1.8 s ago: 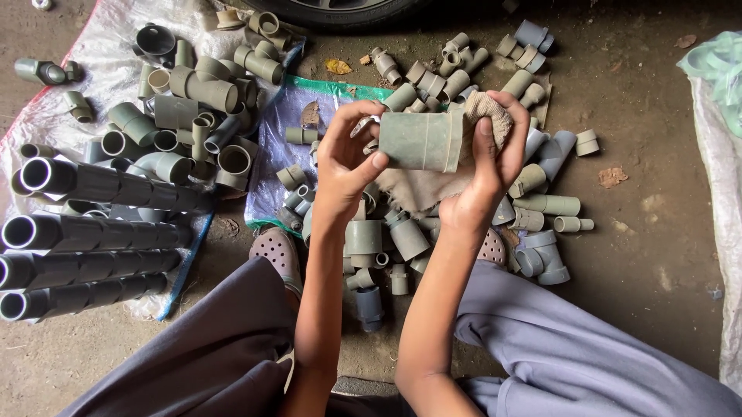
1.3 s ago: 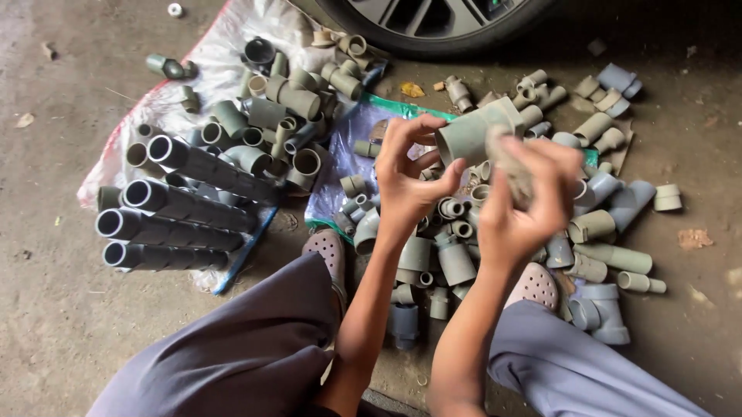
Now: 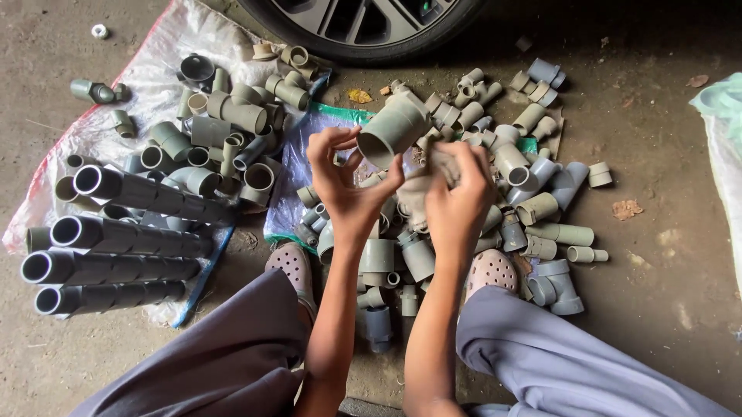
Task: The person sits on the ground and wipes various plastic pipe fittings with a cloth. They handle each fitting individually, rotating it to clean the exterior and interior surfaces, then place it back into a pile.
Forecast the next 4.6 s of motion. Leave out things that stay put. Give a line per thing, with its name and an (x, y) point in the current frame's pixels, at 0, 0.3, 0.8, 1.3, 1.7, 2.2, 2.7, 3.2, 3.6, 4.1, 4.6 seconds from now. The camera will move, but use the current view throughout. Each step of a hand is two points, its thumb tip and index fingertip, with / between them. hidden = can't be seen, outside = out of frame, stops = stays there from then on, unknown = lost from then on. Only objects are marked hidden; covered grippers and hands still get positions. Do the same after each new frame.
large gray-green PVC adapter fitting: (394, 127) (427, 150) (394, 141) (397, 148) (393, 157) (391, 144) (437, 145) (525, 139) (487, 142) (468, 116) (461, 137)
beige cleaning cloth: (427, 183) (455, 174) (470, 175) (453, 158) (430, 197) (452, 187) (457, 188) (484, 193) (424, 173) (369, 167) (384, 158)
left hand: (401, 156)/(341, 129) (417, 171)/(362, 123) (356, 140)/(369, 125) (359, 142)/(363, 121) (365, 152)/(335, 147) (374, 152)/(336, 155) (428, 173)/(385, 117) (435, 217)/(443, 195) (377, 157)/(397, 137) (336, 144)/(336, 139) (406, 164)/(350, 108)
right hand: (440, 159)/(438, 144) (475, 142)/(487, 130) (524, 147)/(534, 130) (450, 151)/(445, 136) (427, 168)/(425, 154) (471, 152)/(464, 136) (470, 136)/(480, 131) (556, 149)/(555, 145) (496, 153)/(488, 155) (477, 147)/(512, 131) (473, 158)/(511, 126)

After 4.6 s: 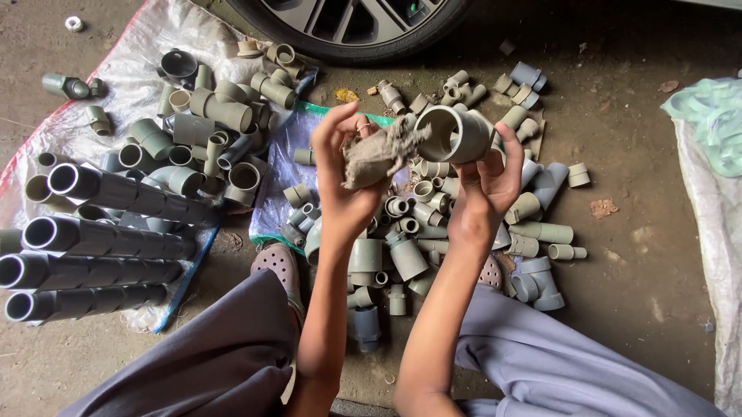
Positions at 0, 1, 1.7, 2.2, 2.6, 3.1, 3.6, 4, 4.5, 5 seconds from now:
large gray-green PVC adapter fitting: (454, 134) (436, 157) (409, 176) (446, 185) (471, 193) (478, 183) (491, 180) (521, 175) (517, 187) (480, 190)
beige cleaning cloth: (380, 154) (386, 181) (379, 233) (404, 243) (425, 251) (444, 247) (437, 251) (477, 205) (477, 223) (435, 233)
left hand: (401, 161)/(347, 104) (399, 165)/(398, 173) (403, 176)/(398, 162) (439, 187)/(439, 178) (462, 208)/(468, 202) (460, 195)/(468, 189) (464, 200)/(461, 173) (472, 235)/(477, 182) (495, 227)/(502, 190) (420, 165)/(456, 164)
right hand: (467, 155)/(502, 125) (455, 163)/(469, 136) (428, 173)/(426, 158) (454, 186)/(465, 126) (477, 173)/(475, 144) (489, 151)/(500, 127) (541, 150)/(526, 138) (577, 151)/(565, 144) (583, 167)/(561, 150) (488, 214)/(514, 143)

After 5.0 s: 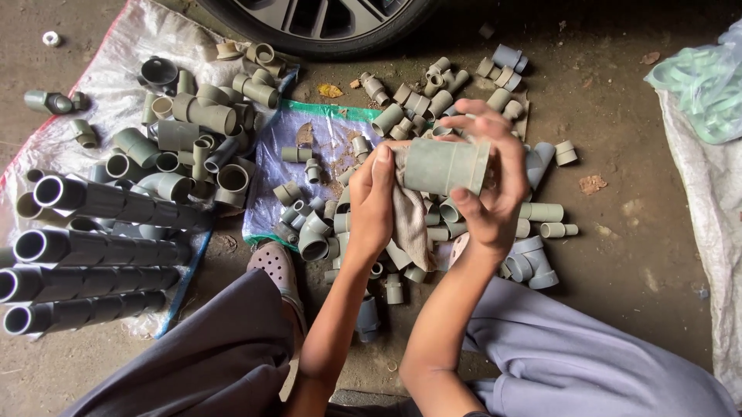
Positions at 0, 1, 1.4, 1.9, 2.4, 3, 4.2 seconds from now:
large gray-green PVC adapter fitting: (446, 168) (414, 147) (423, 134) (409, 134) (419, 139) (415, 146) (413, 152)
beige cleaning cloth: (409, 214) (373, 204) (378, 173) (365, 173) (370, 175) (366, 184) (361, 188)
left hand: (388, 149)/(425, 146) (378, 140)/(395, 128) (408, 153)/(400, 118) (385, 141)/(383, 116) (405, 158)/(396, 137) (401, 165)/(394, 143) (395, 160)/(385, 164)
right hand: (451, 189)/(472, 119) (416, 163)/(432, 120) (426, 143)/(440, 108) (411, 156)/(445, 89) (429, 126)/(424, 144) (439, 127)/(435, 118) (427, 143)/(426, 118)

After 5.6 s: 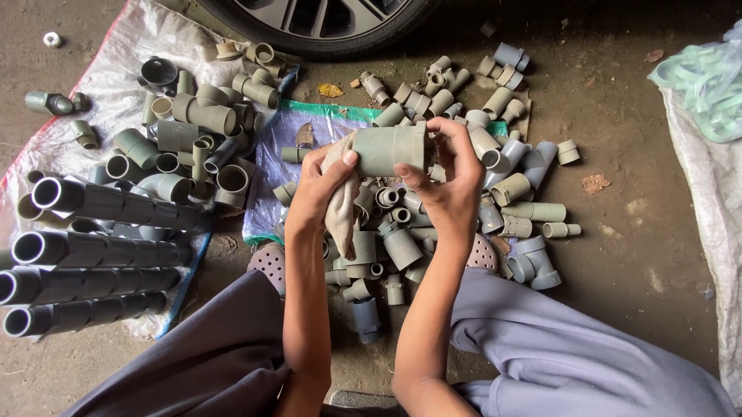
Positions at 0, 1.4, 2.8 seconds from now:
large gray-green PVC adapter fitting: (391, 151) (478, 153) (493, 201)
beige cleaning cloth: (341, 191) (363, 159) (341, 142)
left hand: (360, 154)/(359, 173) (365, 152)/(358, 168) (337, 125)/(333, 150)
right hand: (391, 165)/(426, 126) (526, 129)/(484, 136) (542, 160)/(467, 153)

